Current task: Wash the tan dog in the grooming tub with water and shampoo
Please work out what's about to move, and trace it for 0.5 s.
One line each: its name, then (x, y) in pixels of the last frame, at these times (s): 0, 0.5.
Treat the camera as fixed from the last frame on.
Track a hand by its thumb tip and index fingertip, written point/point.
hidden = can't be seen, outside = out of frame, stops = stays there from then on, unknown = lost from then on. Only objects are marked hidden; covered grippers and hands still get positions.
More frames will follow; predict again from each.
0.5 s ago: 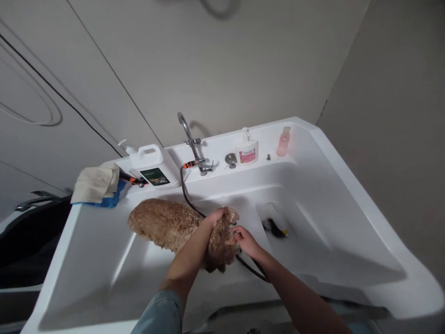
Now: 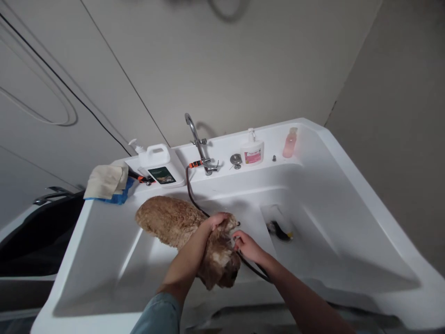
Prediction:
right hand: (237, 235)/(233, 233) (232, 246)/(227, 245)

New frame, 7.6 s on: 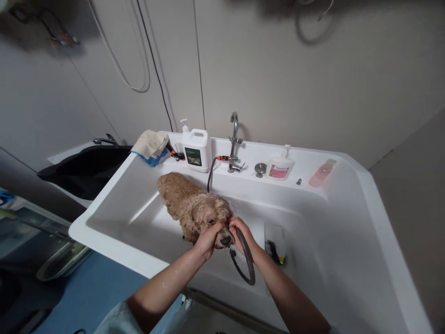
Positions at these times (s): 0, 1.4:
dark sprayer hose: (250, 270) (251, 279)
left hand: (226, 223)/(223, 219) (228, 235)/(222, 225)
right hand: (228, 226)/(226, 228) (234, 233)/(229, 237)

